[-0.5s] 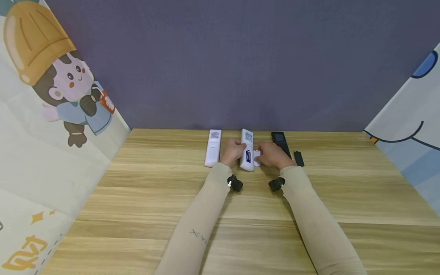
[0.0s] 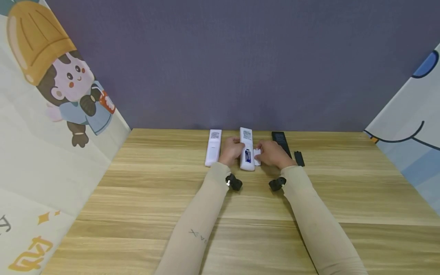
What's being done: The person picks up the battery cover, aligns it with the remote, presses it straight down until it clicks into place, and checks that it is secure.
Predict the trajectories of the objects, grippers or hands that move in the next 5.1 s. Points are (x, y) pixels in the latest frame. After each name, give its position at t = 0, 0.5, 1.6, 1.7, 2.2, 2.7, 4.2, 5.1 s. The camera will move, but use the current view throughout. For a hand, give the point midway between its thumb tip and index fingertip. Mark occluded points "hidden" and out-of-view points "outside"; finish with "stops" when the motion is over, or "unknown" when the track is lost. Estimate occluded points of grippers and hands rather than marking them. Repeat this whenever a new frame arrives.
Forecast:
white battery cover: (257, 157) (257, 156) (260, 153) (261, 153) (262, 151) (263, 148) (258, 143) (255, 146)
right hand: (258, 153) (259, 150) (262, 147) (262, 146) (264, 144) (266, 141) (262, 136) (259, 137)

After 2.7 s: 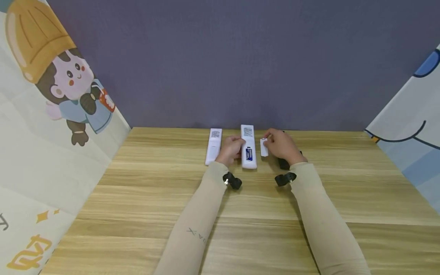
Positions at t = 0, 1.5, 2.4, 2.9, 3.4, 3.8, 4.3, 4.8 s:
white remote control: (248, 147) (250, 144) (250, 144) (251, 137) (252, 127) (252, 124) (252, 126) (253, 131)
white battery cover: (264, 147) (259, 142) (256, 145) (256, 139) (257, 130) (256, 127) (256, 130) (255, 136)
left hand: (246, 139) (248, 137) (249, 137) (250, 130) (250, 121) (250, 118) (250, 120) (250, 124)
right hand: (266, 140) (263, 135) (260, 136) (259, 130) (258, 122) (257, 119) (257, 123) (257, 128)

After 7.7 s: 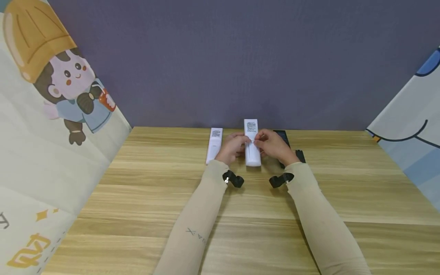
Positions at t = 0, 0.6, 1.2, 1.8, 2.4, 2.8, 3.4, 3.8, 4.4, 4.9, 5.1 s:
left hand: (251, 137) (249, 138) (248, 134) (248, 134) (247, 137) (247, 140) (245, 143) (245, 144) (245, 145) (246, 147) (246, 149)

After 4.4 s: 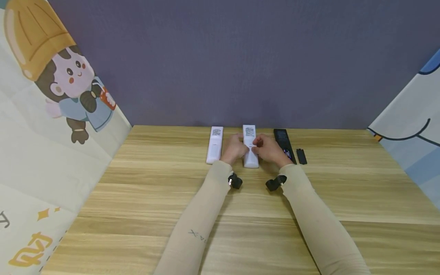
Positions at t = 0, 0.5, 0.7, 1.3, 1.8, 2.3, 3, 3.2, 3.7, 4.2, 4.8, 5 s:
right hand: (257, 146) (256, 146) (256, 146) (256, 146) (255, 146) (255, 146) (255, 146) (255, 146) (255, 146) (255, 149) (262, 144) (268, 137)

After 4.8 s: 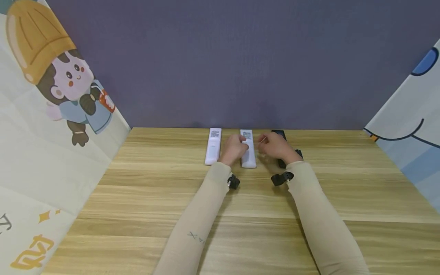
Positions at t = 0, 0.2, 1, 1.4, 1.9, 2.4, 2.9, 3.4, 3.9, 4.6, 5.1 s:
black remote control: (280, 134) (280, 134) (280, 134) (280, 134) (280, 134) (280, 134) (287, 142) stops
left hand: (248, 143) (250, 138) (258, 123) (262, 123) (271, 133) (281, 137) (283, 139) (284, 140) (281, 139) (284, 141) (288, 143)
right hand: (260, 143) (266, 136) (286, 115) (294, 119) (304, 131) (304, 134) (301, 140) (300, 145) stops

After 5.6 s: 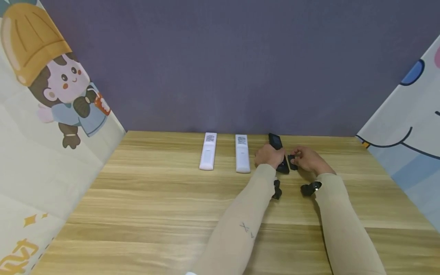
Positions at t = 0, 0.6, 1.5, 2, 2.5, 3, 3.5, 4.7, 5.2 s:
black battery cover: (292, 162) (293, 162) (292, 162) (293, 162) (295, 161) (296, 161) (301, 149) (297, 147) (294, 149)
right hand: (295, 159) (295, 158) (295, 158) (296, 158) (298, 157) (302, 154) (308, 143) (302, 140) (299, 141)

